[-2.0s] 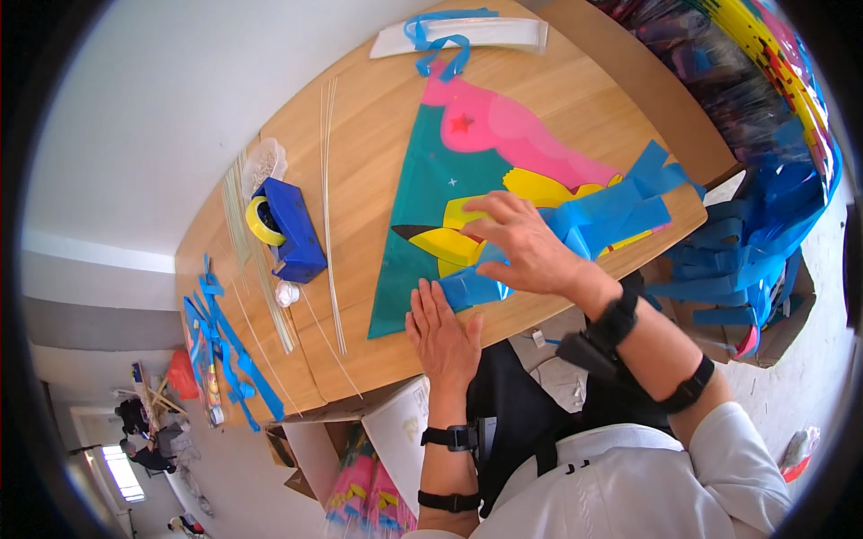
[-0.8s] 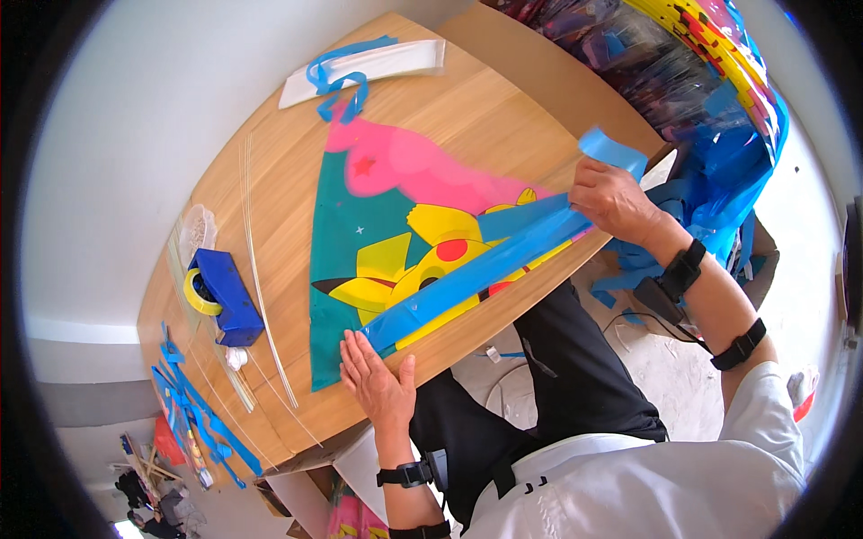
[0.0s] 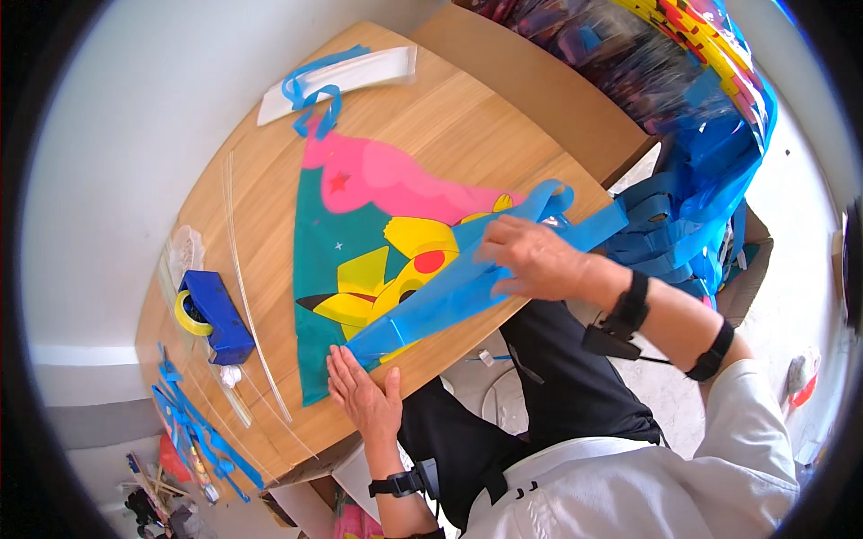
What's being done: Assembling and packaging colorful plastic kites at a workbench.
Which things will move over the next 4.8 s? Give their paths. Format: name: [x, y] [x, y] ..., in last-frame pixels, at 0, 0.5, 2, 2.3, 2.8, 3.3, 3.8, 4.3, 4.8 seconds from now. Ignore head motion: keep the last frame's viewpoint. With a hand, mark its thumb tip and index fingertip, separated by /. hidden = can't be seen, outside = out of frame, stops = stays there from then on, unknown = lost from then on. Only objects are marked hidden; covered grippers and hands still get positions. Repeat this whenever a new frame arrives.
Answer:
left hand: [392, 368]/[341, 349] [393, 368]/[340, 350] [390, 369]/[338, 350] [393, 369]/[338, 350] [391, 370]/[336, 352] [510, 253]/[519, 239] [539, 246]/[527, 253] [514, 254]/[514, 240] [432, 299]/[433, 271]
right hand: [500, 283]/[491, 261] [504, 252]/[506, 239] [537, 243]/[513, 223] [546, 241]/[542, 227] [538, 243]/[551, 218] [534, 240]/[548, 216] [540, 329]/[543, 307] [530, 242]/[525, 236] [513, 270]/[516, 247]

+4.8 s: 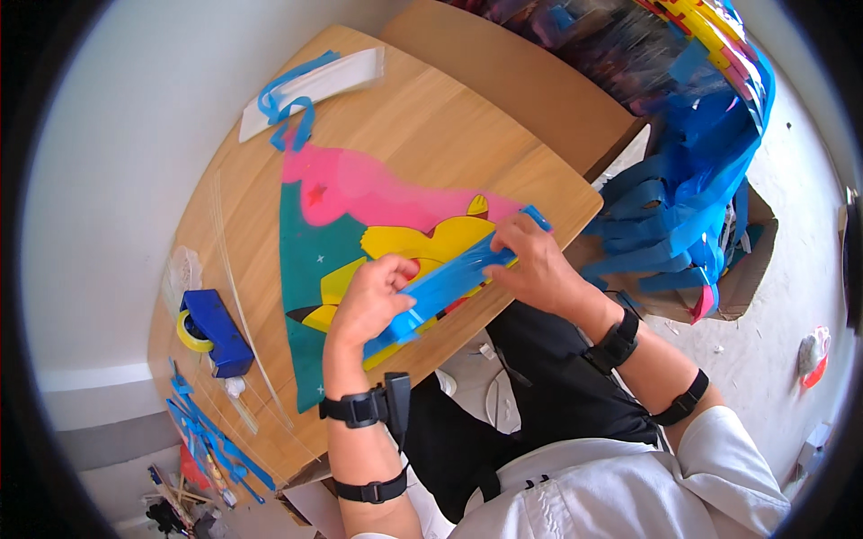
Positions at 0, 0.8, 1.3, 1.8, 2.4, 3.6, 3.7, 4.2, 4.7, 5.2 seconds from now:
colorful plastic kite with blue tails: [371, 249] [365, 262] [368, 247] [366, 248] [368, 251] [370, 253] [373, 254] [371, 265] [370, 267] [369, 258]
left hand: [414, 303]/[415, 274] [388, 350]/[376, 326] [351, 308]/[351, 306] [347, 304]/[344, 302] [360, 316]/[351, 318] [360, 306]/[355, 308] [362, 309]/[358, 312] [372, 315]/[363, 313] [371, 309]/[350, 290] [274, 369]/[273, 371]
right hand: [495, 270]/[497, 245] [494, 276]/[481, 256] [474, 211]/[485, 209] [470, 207]/[480, 202] [469, 203]/[477, 200] [475, 201]/[482, 194] [478, 202]/[484, 195] [461, 263]/[442, 239] [469, 310]/[436, 262] [430, 359]/[407, 316]

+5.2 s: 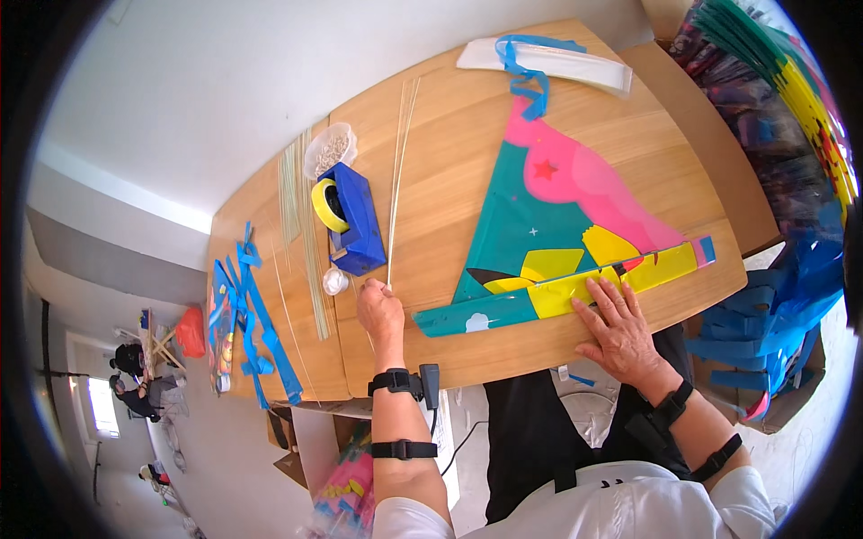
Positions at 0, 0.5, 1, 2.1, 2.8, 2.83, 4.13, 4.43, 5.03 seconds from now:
thin white kite rod: [402, 182] [398, 184] [388, 183] [590, 270] [591, 270] [592, 272] [586, 290] stops
piece of clear tape: hidden hidden hidden hidden hidden hidden [335, 245] [335, 247] [328, 278]
left hand: [383, 290]/[382, 291] [385, 294]/[383, 296] [373, 293]/[371, 290] [499, 308]/[501, 303] [495, 312]/[498, 307] [495, 313]/[497, 308] [332, 248]/[333, 248] [331, 249]/[330, 251] [355, 261]/[356, 266]

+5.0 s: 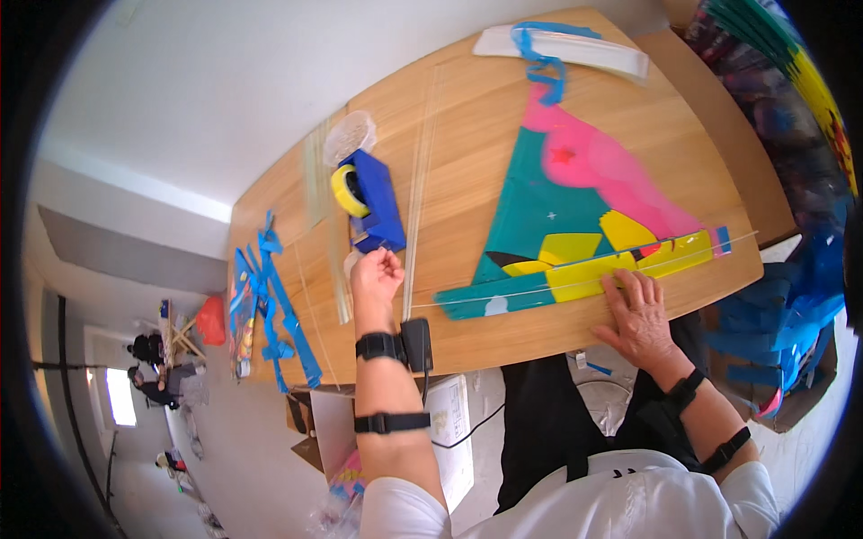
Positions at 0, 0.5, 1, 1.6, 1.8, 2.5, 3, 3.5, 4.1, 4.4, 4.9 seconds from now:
colorful plastic kite with blue tails: [587, 225] [587, 225] [587, 225] [583, 228] [585, 246] [619, 258] [612, 260] [621, 252] [642, 250] [605, 258] [630, 255]
thin white kite rod: [604, 275] [604, 275] [611, 276] [614, 278] [618, 295] stops
piece of clear tape: [353, 261] [588, 278] [592, 279] hidden hidden hidden hidden hidden hidden hidden hidden
left hand: [380, 245]/[381, 250] [592, 277]/[584, 277] [591, 273]/[576, 265] [495, 259]/[468, 240] [499, 277]/[482, 263] [473, 304]/[502, 280] [473, 304]/[484, 289] [638, 231]/[624, 202] [695, 212]/[696, 184] [461, 334]/[464, 303] [670, 220]/[650, 183]
right hand: [598, 330]/[609, 279] [592, 333]/[606, 280] [611, 314]/[609, 283] [610, 312]/[611, 301] [608, 326]/[616, 320] [606, 318]/[614, 309] [627, 295]/[644, 238] [630, 288]/[651, 235] [626, 292]/[648, 238] [627, 287]/[648, 242] [626, 290]/[645, 233]

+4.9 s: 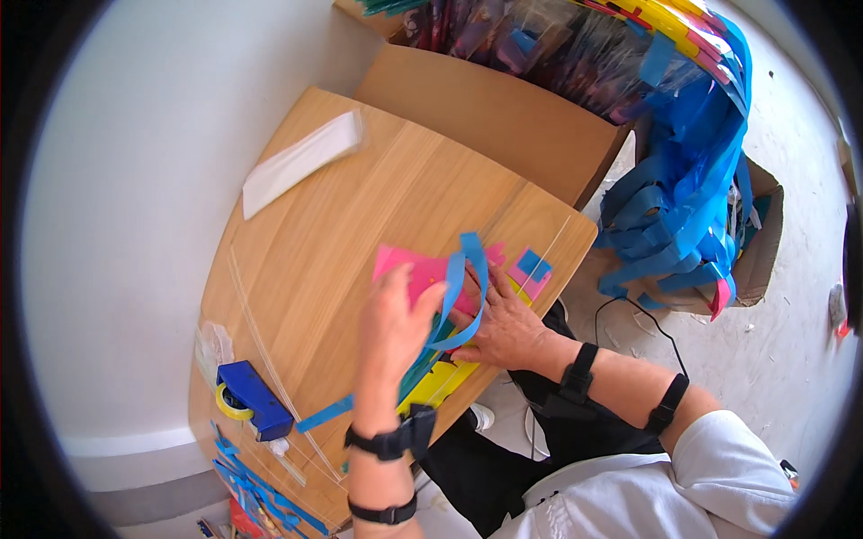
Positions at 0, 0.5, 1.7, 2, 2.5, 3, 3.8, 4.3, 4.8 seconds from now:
left hand: [438, 287]/[404, 262] [434, 333]/[416, 282] [460, 272]/[438, 269] [451, 293]/[440, 297] [418, 344]/[416, 342] [376, 396]/[373, 397] [370, 405]/[372, 402] [382, 396]/[377, 404] [361, 409]/[362, 418]
right hand: [456, 358]/[439, 300] [458, 355]/[452, 302] [462, 350]/[456, 300] [467, 353]/[462, 289] [455, 341]/[464, 270] [461, 331]/[468, 263] unknown

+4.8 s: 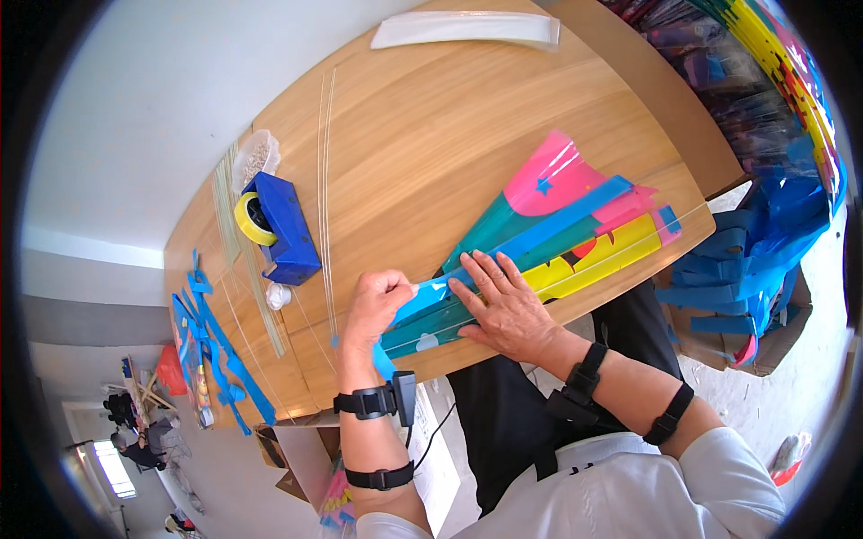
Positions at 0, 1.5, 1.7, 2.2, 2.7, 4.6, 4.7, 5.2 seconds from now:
colorful plastic kite with blue tails: [529, 259] [528, 255] [528, 253] [520, 236] [522, 227] [442, 235] [437, 237] [444, 234]
clear plastic sleeve: hidden hidden hidden hidden hidden [474, 23] [467, 28] [496, 15]
left hand: [413, 289]/[408, 301] [482, 334]/[460, 289] [467, 332]/[459, 292] [447, 287]/[444, 277] [468, 289]/[456, 270] [434, 325]/[439, 321] [435, 326]/[440, 323] [441, 321]/[446, 321]
right hand: [463, 333]/[456, 281] [596, 290]/[595, 211] [601, 270]/[594, 211] [591, 215]/[601, 198] [587, 241]/[584, 213] [548, 48]/[552, 42] [550, 57]/[553, 51] [553, 10]/[549, 12]

